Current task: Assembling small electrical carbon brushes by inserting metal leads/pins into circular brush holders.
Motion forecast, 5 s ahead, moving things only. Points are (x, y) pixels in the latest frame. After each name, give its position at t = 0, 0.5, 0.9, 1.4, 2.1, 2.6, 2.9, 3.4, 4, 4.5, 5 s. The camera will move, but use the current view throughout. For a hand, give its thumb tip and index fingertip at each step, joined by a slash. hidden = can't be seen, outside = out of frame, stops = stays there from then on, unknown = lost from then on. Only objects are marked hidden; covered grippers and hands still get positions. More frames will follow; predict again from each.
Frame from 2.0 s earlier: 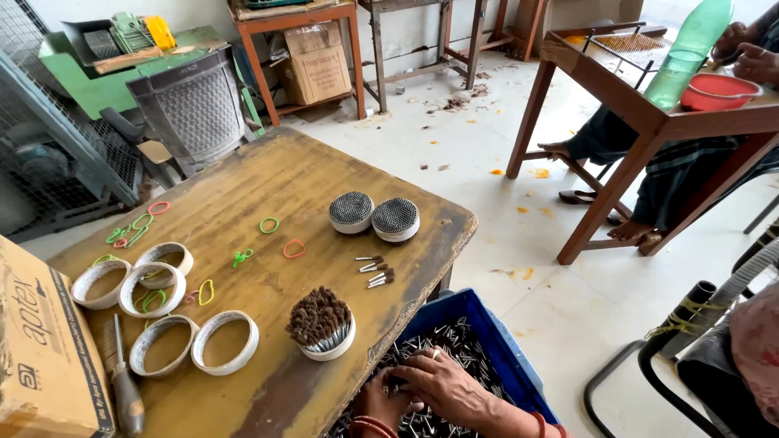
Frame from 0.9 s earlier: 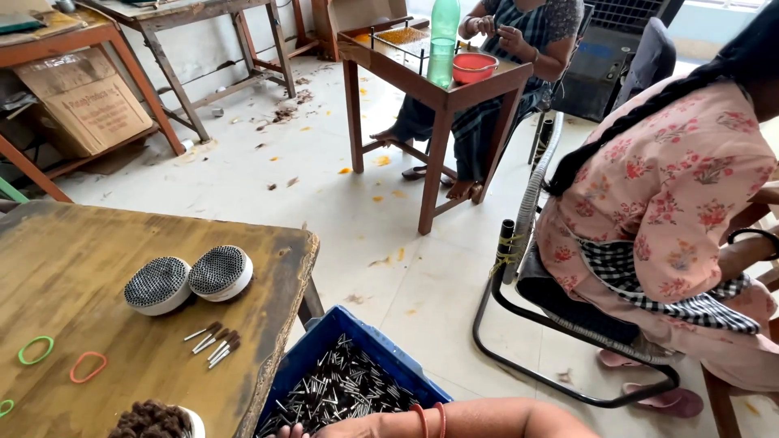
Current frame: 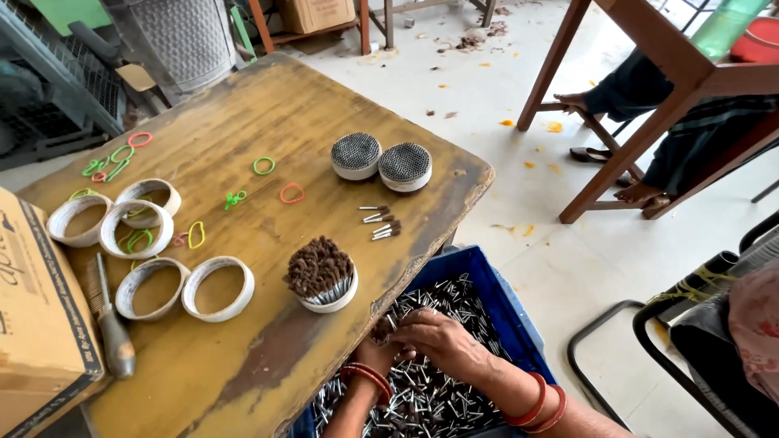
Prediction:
bunch of small brown-bristled metal brushes: (385, 331) (399, 339) (395, 337) (383, 341) (396, 340) (390, 345) (399, 343) (414, 339) (389, 334) (393, 335) (385, 327)
left hand: (405, 335)/(394, 316) (413, 333)/(406, 316) (402, 326)/(397, 308) (379, 319)/(379, 310) (403, 329)/(400, 315) (416, 350)/(412, 324) (417, 344)/(415, 324) (425, 349)/(397, 291) (398, 320)/(396, 307) (413, 337)/(405, 318) (407, 327)/(402, 314)
right hand: (404, 345)/(394, 328) (415, 313)/(411, 303) (402, 347)/(393, 317) (389, 370)/(375, 362) (411, 313)/(407, 309) (392, 380)/(372, 325) (388, 377)/(367, 330) (408, 313)/(401, 314) (409, 335)/(401, 324) (405, 341)/(398, 327) (405, 342)/(399, 326)

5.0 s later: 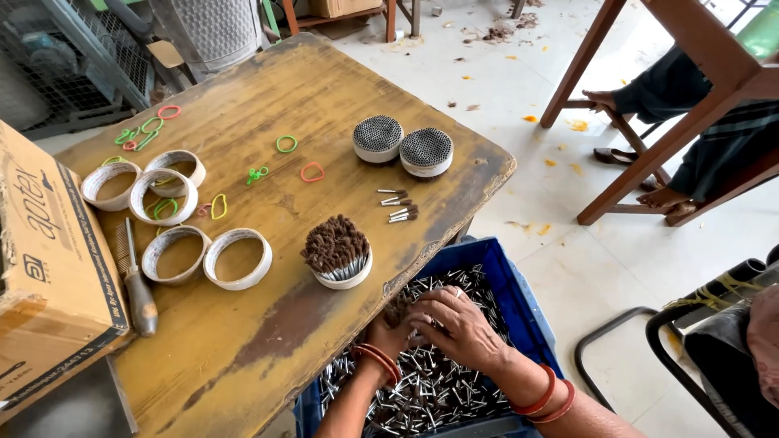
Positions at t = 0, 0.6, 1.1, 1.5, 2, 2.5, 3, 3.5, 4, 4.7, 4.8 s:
bunch of small brown-bristled metal brushes: (397, 314) (403, 322) (401, 325) (402, 317) (401, 318) (401, 320) (394, 321) (418, 325) (314, 270) (283, 257) (277, 259)
left hand: (418, 315)/(414, 303) (420, 329)/(422, 317) (411, 315)/(409, 304) (429, 327)/(423, 313) (430, 330)/(423, 308) (425, 327)/(416, 310) (426, 324)/(429, 308) (435, 335)/(404, 265) (327, 274)/(322, 254) (299, 249)/(305, 249) (298, 248)/(302, 248)
right hand: (417, 328)/(412, 312) (419, 342)/(405, 321) (428, 335)/(416, 319) (413, 343)/(412, 292) (421, 350)/(407, 296) (424, 330)/(422, 313) (406, 363)/(398, 319) (425, 351)/(410, 312) (347, 269)/(342, 256) (346, 269)/(341, 257) (340, 264)/(331, 240)

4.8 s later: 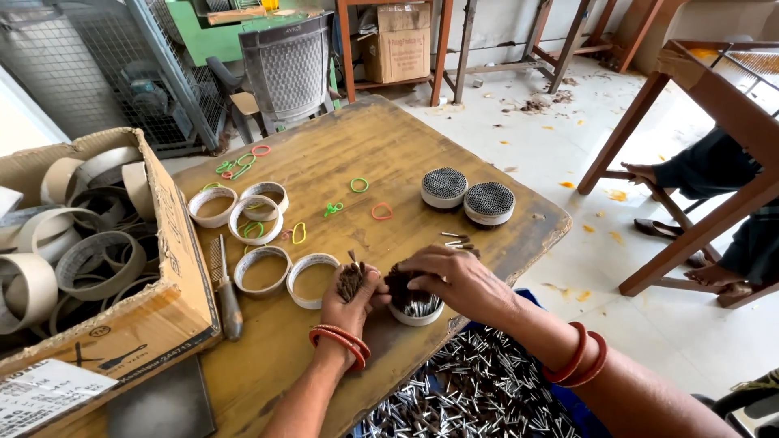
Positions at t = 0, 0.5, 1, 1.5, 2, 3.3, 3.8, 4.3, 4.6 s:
bunch of small brown-bristled metal brushes: (352, 281) (372, 295) (417, 303) hidden hidden hidden hidden hidden hidden
left hand: (372, 273)/(373, 273) (398, 296)/(401, 278) (435, 341)/(374, 240) (422, 324)/(367, 242) (426, 325)/(369, 242) (441, 368)/(399, 332) (446, 384)/(423, 330) (464, 357)/(465, 349) (462, 346)/(453, 333)
right hand: (416, 289)/(408, 268) (380, 339)/(355, 271) (422, 303)/(407, 299) (422, 312)/(407, 311) (403, 324)/(388, 266) (479, 385)/(469, 363) (472, 343)/(462, 320) (470, 343)/(465, 329) (461, 347)/(460, 329)

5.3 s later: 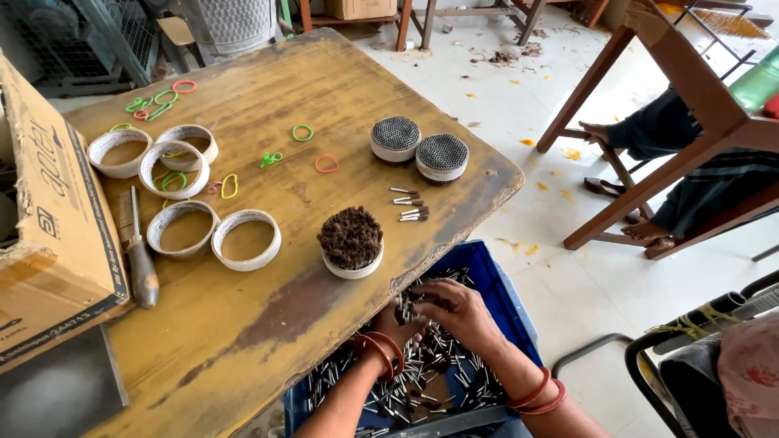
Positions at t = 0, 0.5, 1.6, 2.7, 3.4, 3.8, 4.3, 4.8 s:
bunch of small brown-bristled metal brushes: (407, 308) (409, 323) (405, 315) (409, 318) (401, 317) (404, 320) (408, 326) (397, 309)
left hand: (422, 317)/(407, 303) (410, 297)/(407, 294) (424, 333)/(419, 312) (418, 309)/(413, 300) (386, 295)/(404, 294) (395, 295)/(407, 296) (415, 314)/(419, 306) (407, 307)/(415, 304)
right hand: (414, 317)/(412, 301) (421, 321)/(414, 310) (411, 335)/(401, 301) (429, 311)/(420, 299) (409, 348)/(388, 335) (419, 337)/(408, 318) (409, 346)/(398, 308) (423, 336)/(406, 318)

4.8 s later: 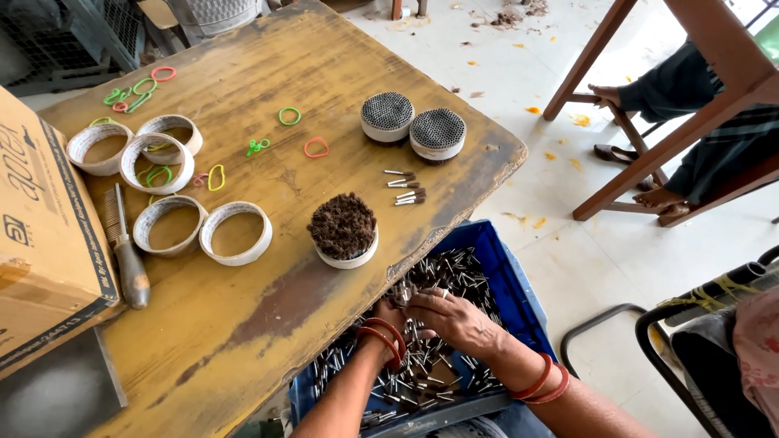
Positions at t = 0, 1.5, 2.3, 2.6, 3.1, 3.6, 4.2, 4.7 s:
left hand: (411, 293)/(420, 290) (430, 308)/(423, 290) (419, 298)/(405, 274) (423, 302)/(417, 281) (423, 307)/(414, 283) (425, 299)/(416, 280) (422, 290)/(414, 275) (414, 288)/(413, 276)
right hand: (427, 323)/(409, 306) (411, 330)/(406, 275) (430, 312)/(419, 301) (409, 332)/(401, 287) (423, 306)/(411, 295) (419, 314)/(413, 299) (428, 301)/(426, 286) (412, 324)/(410, 289)

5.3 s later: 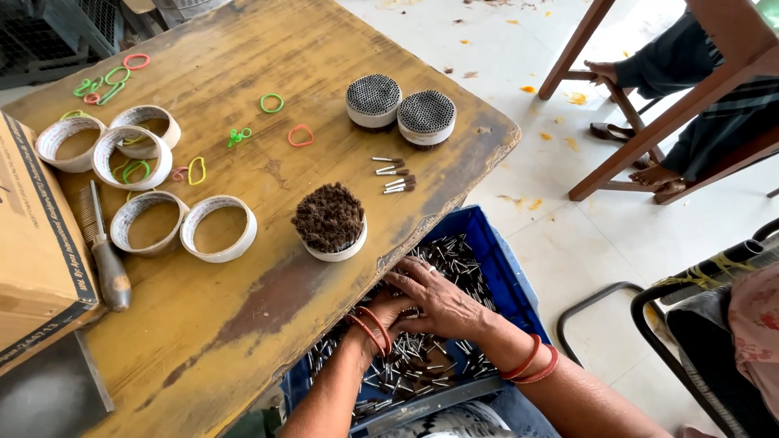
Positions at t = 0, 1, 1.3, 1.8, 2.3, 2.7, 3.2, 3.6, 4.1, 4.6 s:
bunch of small brown-bristled metal brushes: (396, 296) (412, 293) (412, 291) (417, 292) (406, 281) (397, 290) stops
left hand: (423, 300)/(425, 281) (434, 302)/(410, 244) (434, 303)/(410, 243) (431, 308)/(420, 248) (427, 293)/(412, 261) (417, 289)/(413, 271) (414, 293)/(412, 281) (413, 295)/(411, 277) (415, 292)/(412, 265) (425, 296)/(422, 284)
right hand: (400, 328)/(383, 276) (417, 275)/(414, 275) (417, 277)/(413, 275) (419, 273)/(416, 281) (430, 263)/(425, 259) (402, 330)/(394, 273) (410, 300)/(400, 287) (410, 303)/(400, 284) (429, 280)/(417, 268) (409, 296)/(400, 280)

